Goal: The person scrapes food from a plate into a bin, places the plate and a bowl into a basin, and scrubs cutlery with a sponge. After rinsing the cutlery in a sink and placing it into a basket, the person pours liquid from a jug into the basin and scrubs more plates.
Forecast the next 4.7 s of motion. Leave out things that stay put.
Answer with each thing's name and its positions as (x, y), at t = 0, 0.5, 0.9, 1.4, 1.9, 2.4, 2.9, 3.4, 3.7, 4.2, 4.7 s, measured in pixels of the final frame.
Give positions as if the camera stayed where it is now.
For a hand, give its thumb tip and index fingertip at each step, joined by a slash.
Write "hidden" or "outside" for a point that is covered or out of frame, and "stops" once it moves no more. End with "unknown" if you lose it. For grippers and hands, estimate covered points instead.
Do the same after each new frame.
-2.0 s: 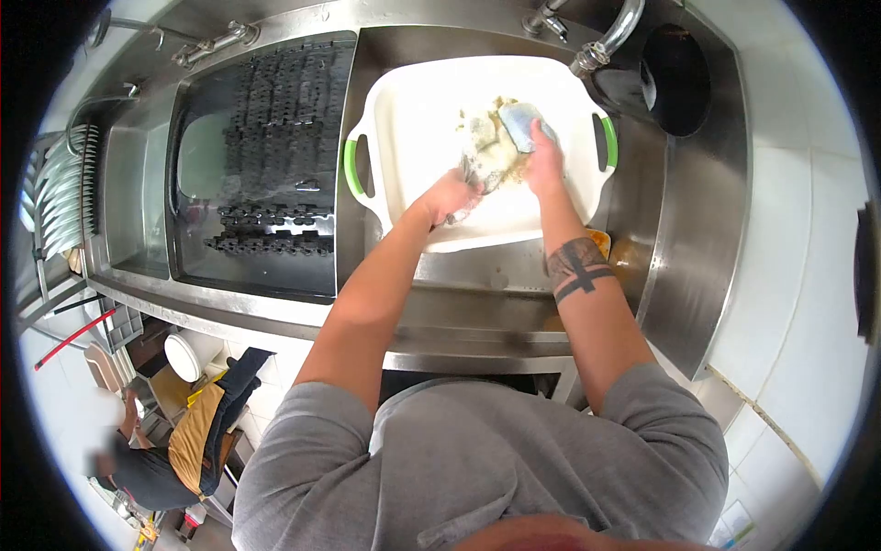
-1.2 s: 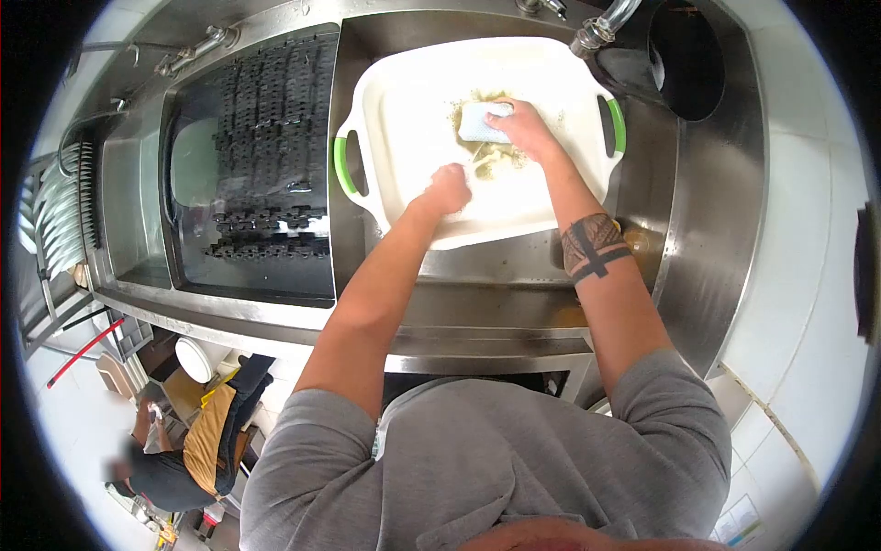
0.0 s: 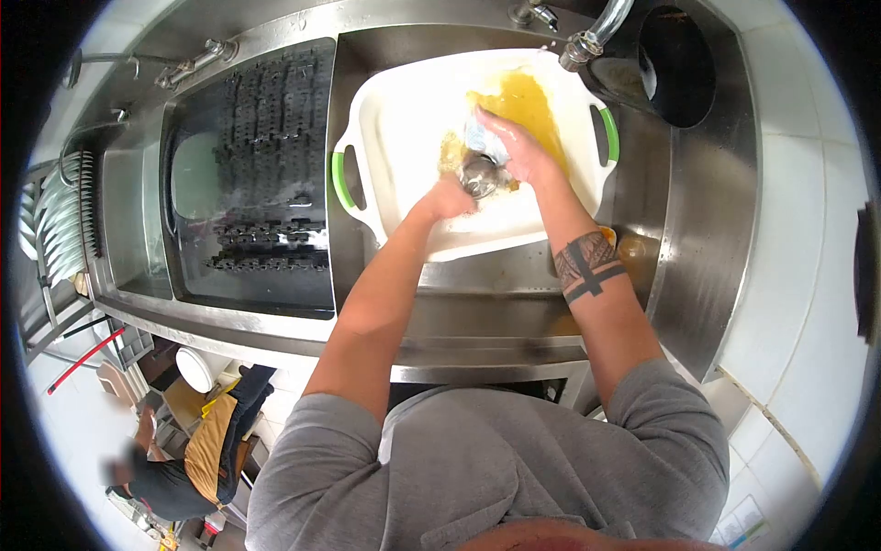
light blue sponge: (485, 136) (525, 128) (492, 135) (496, 137) (487, 135) (536, 126) (492, 145) (481, 146) (496, 138) (492, 129) (495, 144)
bunch of metal spoons and forks: (476, 178) (475, 165) (454, 167) (471, 165) (468, 170) (477, 157) (469, 169) (458, 173) (472, 180) (471, 166) (469, 162)
left hand: (474, 198)/(468, 193) (478, 174)/(479, 177) (468, 166)/(472, 166) (488, 174)/(486, 176) (489, 182)/(485, 187) (487, 175)/(491, 174) (487, 184)/(487, 179) (477, 158)/(477, 166) (489, 178)/(489, 186) (468, 193)/(460, 190) (479, 183)/(470, 182)
right hand: (473, 116)/(466, 121) (513, 131)/(521, 116) (489, 130)/(491, 120) (489, 134)/(504, 117) (485, 132)/(500, 113) (533, 103)/(521, 102) (489, 127)/(478, 112) (471, 141)/(469, 115) (484, 137)/(492, 126) (473, 135)/(485, 118) (494, 112)/(468, 114)

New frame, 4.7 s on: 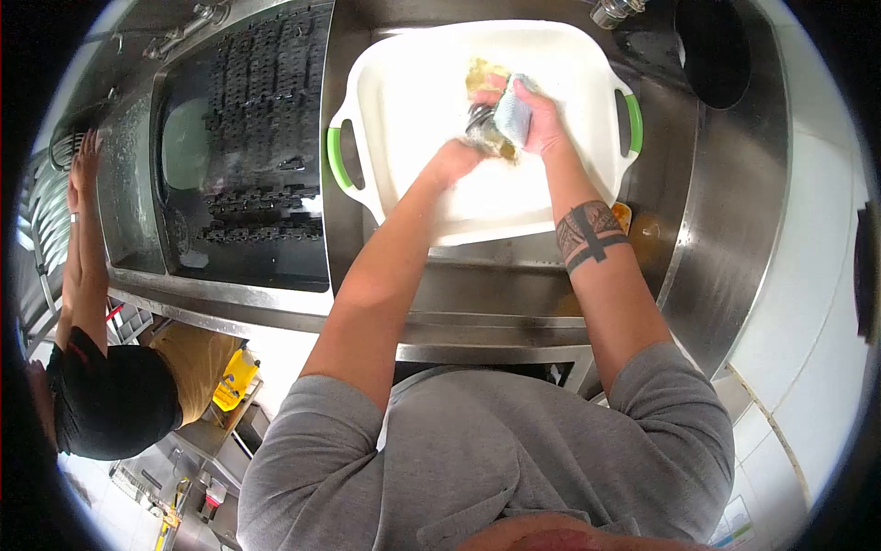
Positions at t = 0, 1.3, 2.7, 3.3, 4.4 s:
light blue sponge: (513, 112) (499, 117) (520, 105) (495, 120) (608, 103)
bunch of metal spoons and forks: (483, 129) hidden (473, 134) (476, 150) (485, 160)
left hand: (493, 152)/(483, 150) (478, 158)/(480, 159) (490, 160)/(488, 171) (473, 155)/(467, 137) (504, 175)/(501, 172)
right hand: (515, 77)/(485, 77) (485, 129)/(493, 108) (534, 88)/(495, 72) (479, 117)/(483, 107) (626, 77)/(626, 49)

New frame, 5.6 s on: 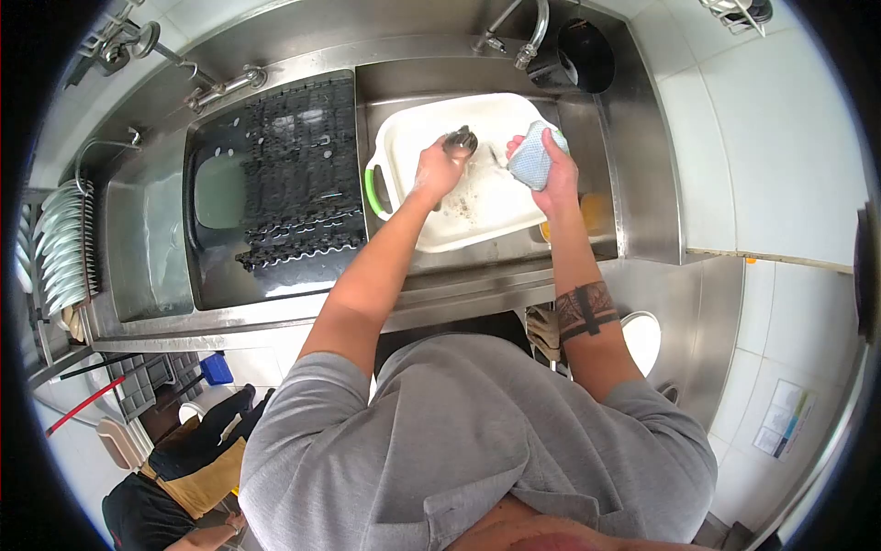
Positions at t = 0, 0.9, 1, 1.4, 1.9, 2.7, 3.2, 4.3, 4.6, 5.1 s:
light blue sponge: (534, 156) (498, 153) (496, 135) (526, 131) (537, 117) (510, 104) (496, 160) hidden hidden (496, 161)
bunch of metal spoons and forks: (456, 150) (488, 185) (485, 171) (490, 146) (493, 144) (492, 163) (436, 179) (446, 168) (380, 206) (177, 255)
left hand: (466, 149)/(453, 139) (508, 178)/(509, 170) (505, 176)/(503, 173) (507, 137)/(509, 143) (505, 126)/(514, 135) (519, 162)/(510, 168) (448, 175)/(448, 176) (449, 183)/(452, 159) (338, 150)/(356, 150) (133, 217)/(140, 211)
right hand: (543, 126)/(524, 124) (496, 138)/(494, 122) (499, 131)/(496, 117) (532, 110)/(517, 101) (540, 99)/(522, 83) (506, 113)/(510, 94) (488, 158)/(495, 151) (438, 187)/(441, 178) (371, 201)/(377, 185) (165, 263)/(167, 256)

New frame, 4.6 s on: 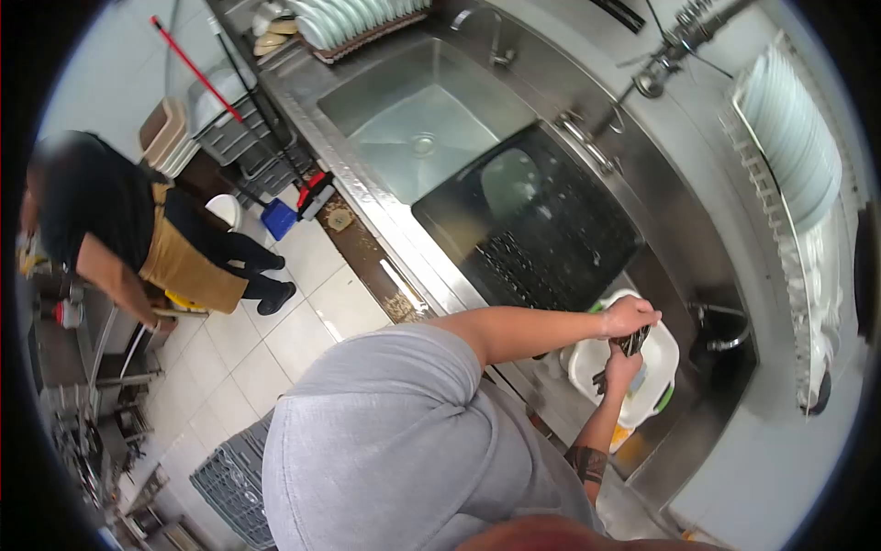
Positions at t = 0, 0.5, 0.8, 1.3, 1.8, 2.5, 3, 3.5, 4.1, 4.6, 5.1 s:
bunch of metal spoons and forks: (624, 347) (528, 208) (419, 135) (414, 179) (430, 163) (423, 159) (431, 138) (406, 177) (436, 118) (415, 148) (532, 93)
left hand: (659, 313)/(653, 317) (540, 143)/(543, 147) (431, 93)/(434, 100) (426, 155)/(430, 149) (444, 126)/(446, 140) (438, 142)/(442, 146) (433, 127)/(439, 132) (422, 177)/(422, 184) (449, 127)/(456, 126) (429, 146)/(433, 151) (547, 103)/(551, 114)
right hand: (615, 335)/(622, 331) (510, 193)/(515, 193) (408, 123)/(407, 126) (417, 175)/(419, 175) (423, 171)/(432, 176) (414, 173)/(423, 169) (425, 128)/(431, 130) (422, 164)/(418, 165) (460, 107)/(454, 111) (447, 121)/(438, 122) (491, 104)/(538, 100)

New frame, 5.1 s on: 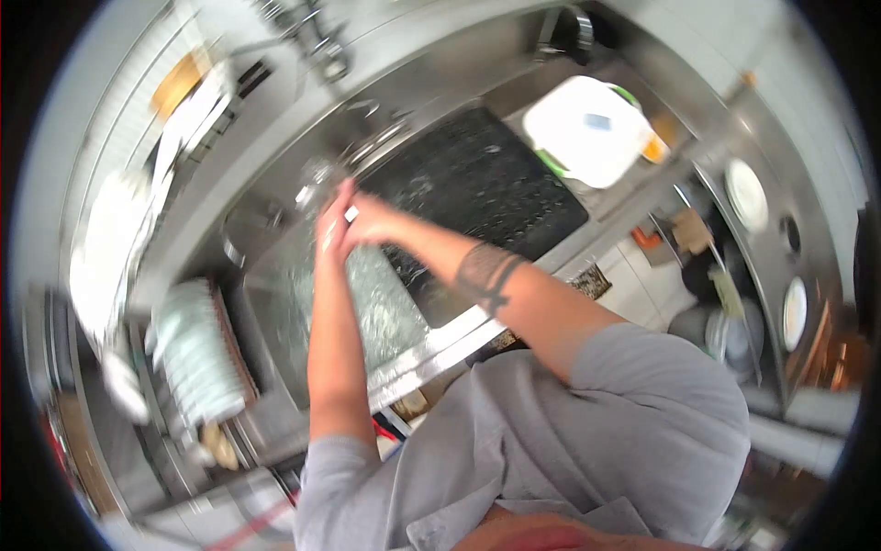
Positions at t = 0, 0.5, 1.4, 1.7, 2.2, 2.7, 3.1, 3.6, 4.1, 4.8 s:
bunch of metal spoons and forks: (330, 197) (409, 205) (303, 328) (306, 338) (327, 333) (325, 332) (338, 335) (360, 334) (360, 330) (293, 319)
left hand: (345, 183)/(353, 179) (384, 197)/(382, 190) (244, 334)/(256, 305) (255, 336)/(260, 317) (275, 331)/(275, 327) (278, 327)/(284, 326) (320, 334)/(314, 326) (343, 323)/(346, 326) (326, 322)/(340, 328) (246, 306)/(252, 292)
right hand: (341, 243)/(338, 191) (409, 229)/(414, 223) (310, 347)/(312, 338) (314, 357)/(314, 350) (326, 358)/(332, 355) (317, 346)/(317, 344) (331, 346)/(333, 346) (350, 347)/(356, 343) (366, 344)/(367, 341) (290, 335)/(291, 329)

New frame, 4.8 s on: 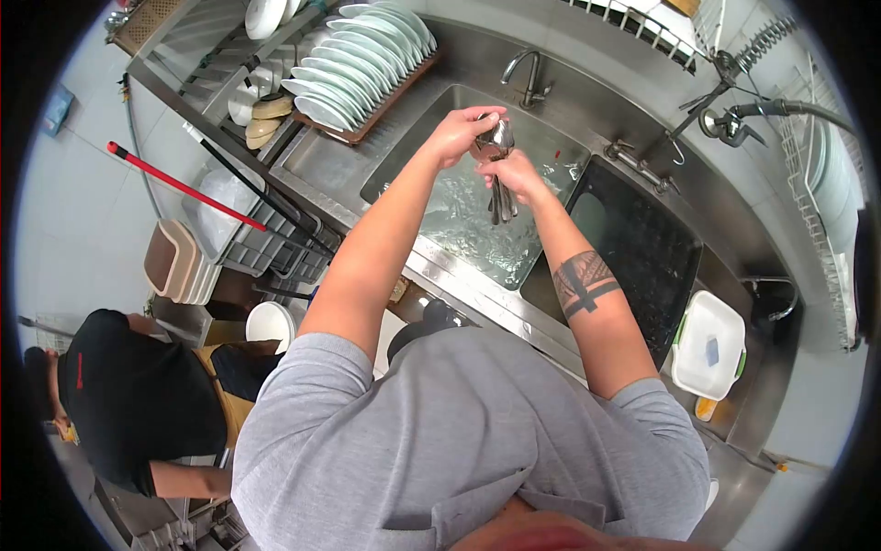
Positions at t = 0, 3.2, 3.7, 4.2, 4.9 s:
bunch of metal spoons and forks: (497, 163) hidden (133, 6) hidden hidden

